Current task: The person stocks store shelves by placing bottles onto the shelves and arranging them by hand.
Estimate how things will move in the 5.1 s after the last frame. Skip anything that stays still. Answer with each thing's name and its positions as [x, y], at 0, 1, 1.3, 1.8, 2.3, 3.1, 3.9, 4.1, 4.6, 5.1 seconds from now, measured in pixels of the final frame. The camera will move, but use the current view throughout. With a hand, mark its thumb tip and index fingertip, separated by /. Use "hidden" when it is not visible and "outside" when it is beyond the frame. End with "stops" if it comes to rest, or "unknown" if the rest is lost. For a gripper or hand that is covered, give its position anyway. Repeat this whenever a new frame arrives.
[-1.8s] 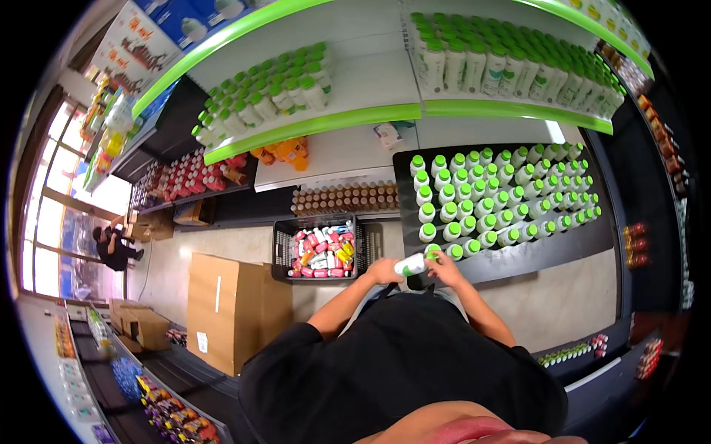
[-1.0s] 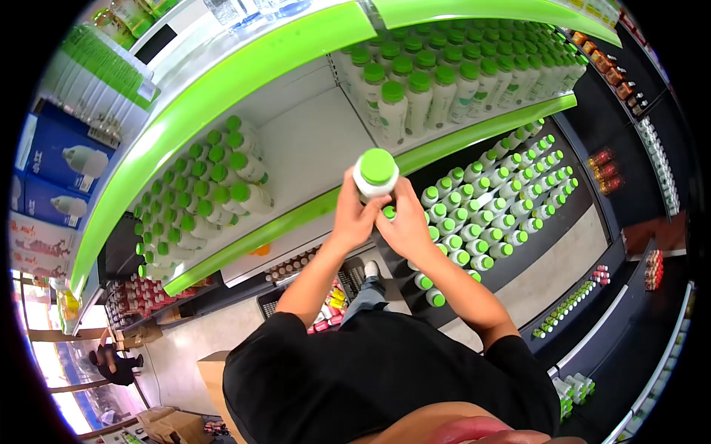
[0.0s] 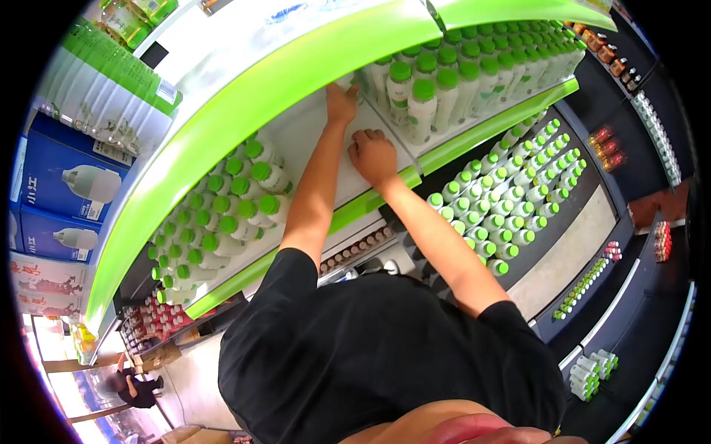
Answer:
left hand: [357, 89]/[337, 77] [481, 300]/[489, 292] [521, 302]/[529, 291] [537, 373]/[541, 367] [530, 393]/[533, 388] [554, 389]/[555, 384] [560, 408]/[555, 405] [560, 404]/[557, 402] [579, 384]/[576, 384] [612, 315]/[609, 314]
right hand: [358, 149]/[357, 139] [487, 290]/[487, 285] [461, 317]/[460, 311] [507, 343]/[507, 339] [504, 397]/[501, 397] [502, 379]/[501, 379] [500, 405]/[498, 402] [491, 401]/[489, 399] [524, 389]/[522, 386] [585, 342]/[582, 343]

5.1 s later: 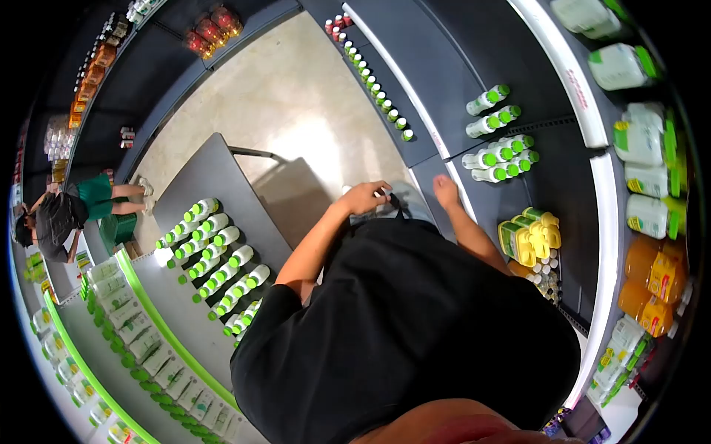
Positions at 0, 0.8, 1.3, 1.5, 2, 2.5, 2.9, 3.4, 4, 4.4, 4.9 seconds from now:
white bottle with green cap: [480, 105] [480, 105] [468, 94] [441, 87] [440, 87] [440, 82] [362, 107] [316, 172] [317, 188] [378, 252] [403, 275]
left hand: [388, 199]/[389, 189] [384, 93]/[382, 89] [413, 83]/[416, 76] [422, 84]/[426, 69] [438, 93]/[442, 77] [432, 91]/[438, 69] [362, 121]/[359, 112] [320, 176]/[316, 178] [338, 190]/[327, 193] [392, 246]/[385, 250] [415, 265]/[411, 264]
right hand: [435, 180]/[436, 182] [479, 88]/[485, 84] [467, 82]/[477, 82] [441, 77]/[451, 73] [437, 79]/[447, 74] [436, 73]/[441, 75] [361, 101]/[367, 104] [310, 168]/[318, 167] [306, 190]/[315, 184] [365, 257]/[364, 249] [396, 276]/[392, 267]

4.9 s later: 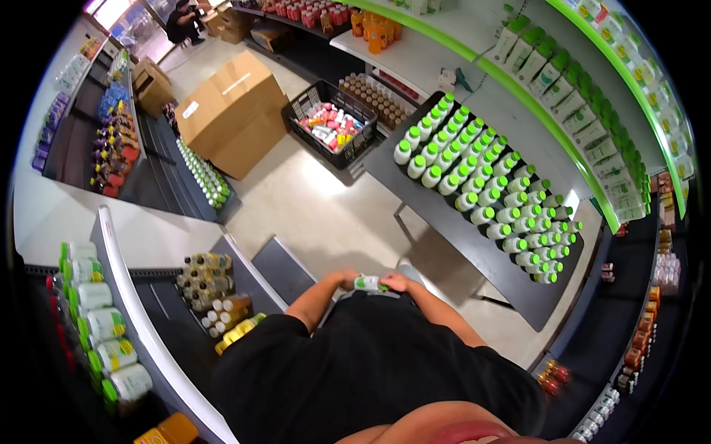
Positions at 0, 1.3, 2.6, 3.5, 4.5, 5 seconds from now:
white bottle with green cap: [370, 284] [432, 9] [501, 17] [487, 19] hidden hidden
left hand: [358, 290]/[360, 287] [422, 42]/[426, 39] [500, 36]/[504, 26] [304, 205]/[307, 216] [431, 273]/[430, 272] [422, 292]/[422, 288]
right hand: [378, 283]/[382, 286] [426, 37]/[432, 37] [438, 69]/[439, 70] [309, 236]/[308, 238] [335, 320]/[335, 318] [364, 435]/[363, 439]

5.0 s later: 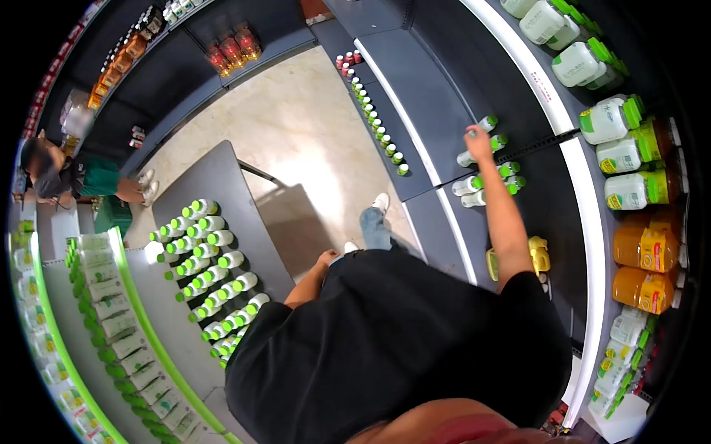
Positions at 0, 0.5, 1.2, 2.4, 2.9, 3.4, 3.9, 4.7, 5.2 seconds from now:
white bottle with green cap: [484, 125] [488, 136] [484, 131] [424, 120] [385, 152] [392, 221] [387, 293] [398, 358] [350, 388]
left hand: [342, 254]/[339, 255] [308, 197]/[309, 195] [343, 143]/[345, 144] [407, 121]/[429, 122] [384, 142]/[398, 149] [393, 214]/[398, 216] [392, 280]/[394, 290] [410, 358]/[403, 361] [365, 394]/[357, 395]
right hand: [466, 135]/[469, 129] [479, 110]/[491, 106] [483, 110]/[492, 109] [417, 123]/[425, 129] [388, 149]/[390, 155] [387, 233]/[386, 236] [384, 309]/[381, 312] [396, 361]/[390, 370] [349, 391]/[340, 392]

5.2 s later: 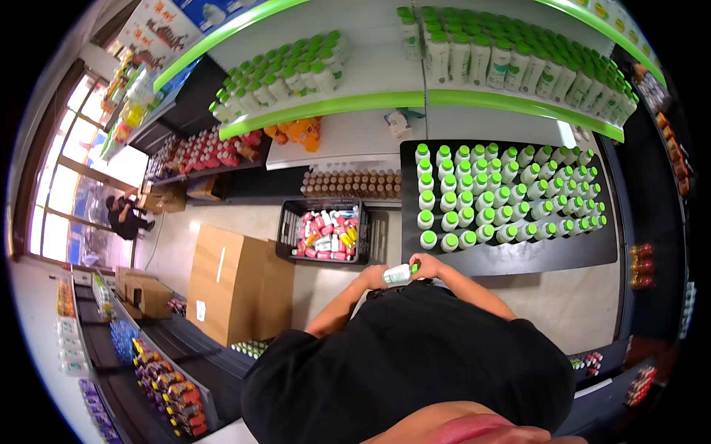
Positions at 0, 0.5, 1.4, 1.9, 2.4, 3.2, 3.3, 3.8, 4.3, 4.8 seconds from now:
white bottle with green cap: [400, 273] [441, 191] [407, 57] [418, 46] stops
left hand: [386, 286]/[387, 274] [435, 214]/[435, 200] [405, 65]/[400, 53] [417, 57]/[409, 46] [414, 73]/[412, 64] [430, 317]/[444, 321] [431, 338]/[444, 341] [419, 405]/[432, 410] [415, 414]/[418, 419] [494, 408]/[496, 411]
right hand: [412, 280]/[410, 266] [446, 220]/[446, 206] [394, 73]/[413, 53] [403, 94]/[408, 82] [411, 212]/[416, 209] [426, 296]/[431, 290] [427, 314]/[433, 306] [420, 383]/[433, 378] [416, 399]/[421, 397] [489, 402]/[490, 401]

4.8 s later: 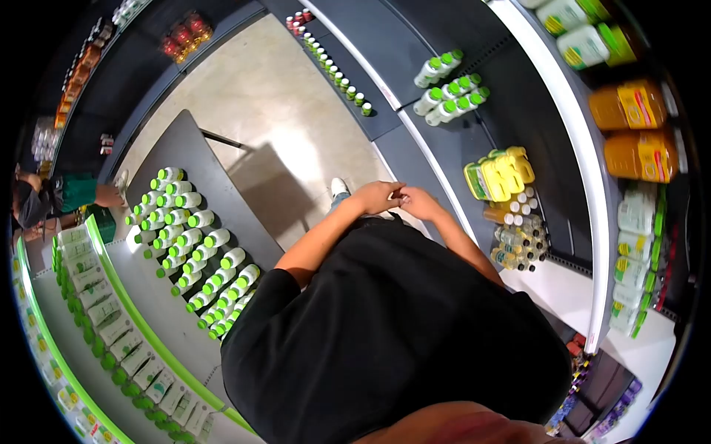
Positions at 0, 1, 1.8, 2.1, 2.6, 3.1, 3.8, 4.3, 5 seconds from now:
white bottle with green cap: [427, 104] [425, 85] [411, 86] [375, 126] [353, 240] [350, 278] [250, 368] outside [210, 439]
left hand: [401, 202]/[404, 184] [422, 109]/[415, 92] [411, 107]/[407, 93] [369, 152]/[366, 139] [358, 255]/[351, 249] [363, 280]/[354, 276] [271, 354]/[261, 357] [234, 434]/[233, 441] [218, 431]/[219, 441]
right hand: [400, 203]/[397, 198] [431, 91]/[434, 79] [411, 89]/[411, 81] [383, 120]/[382, 115] [350, 223]/[350, 223] [341, 266]/[340, 264] [233, 366]/[227, 364] [247, 440]/[230, 440] [270, 362]/[260, 357]

